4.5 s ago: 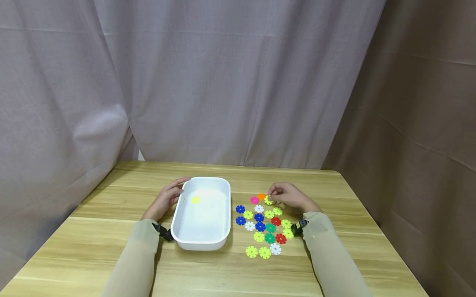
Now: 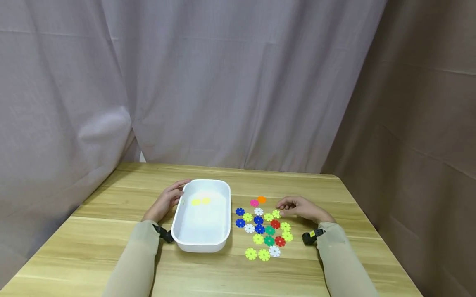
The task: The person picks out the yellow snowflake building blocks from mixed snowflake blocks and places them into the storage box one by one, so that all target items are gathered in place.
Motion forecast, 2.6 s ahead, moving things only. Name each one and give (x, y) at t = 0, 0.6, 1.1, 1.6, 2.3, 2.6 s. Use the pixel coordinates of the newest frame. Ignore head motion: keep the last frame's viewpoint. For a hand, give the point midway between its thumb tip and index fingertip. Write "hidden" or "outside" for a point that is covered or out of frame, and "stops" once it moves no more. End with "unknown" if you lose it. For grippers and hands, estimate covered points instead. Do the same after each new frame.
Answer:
yellow snowflake block: (277, 214) (276, 213) (278, 210) (279, 206) (276, 201) (260, 190)
right hand: (286, 210) (286, 211) (288, 208) (289, 203) (285, 198) (270, 188)

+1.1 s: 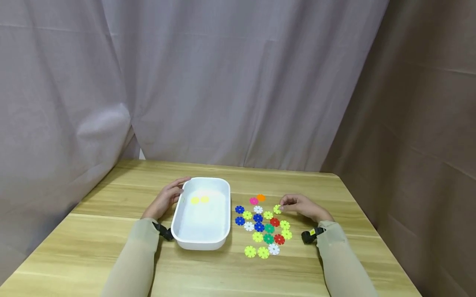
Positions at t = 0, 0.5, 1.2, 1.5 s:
yellow snowflake block: (277, 209) (279, 204) (275, 199) (260, 188)
right hand: (288, 207) (288, 201) (285, 196) (270, 186)

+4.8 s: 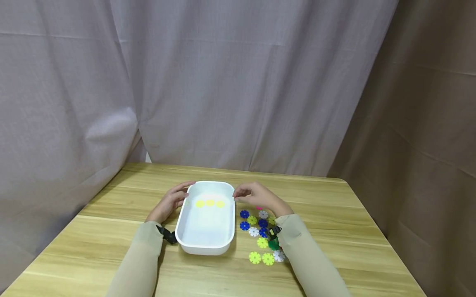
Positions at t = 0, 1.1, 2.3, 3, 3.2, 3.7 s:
yellow snowflake block: (252, 220) (251, 220) (252, 219) (251, 217) (251, 215) (245, 192)
right hand: (243, 198) (259, 219) (259, 216) (258, 215) (258, 213) (253, 192)

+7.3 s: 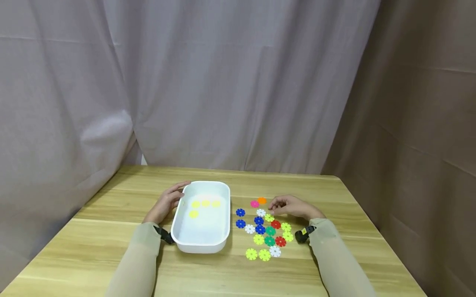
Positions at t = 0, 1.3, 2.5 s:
yellow snowflake block: (269, 218) (270, 214) (266, 203)
right hand: (278, 210) (277, 214) (274, 201)

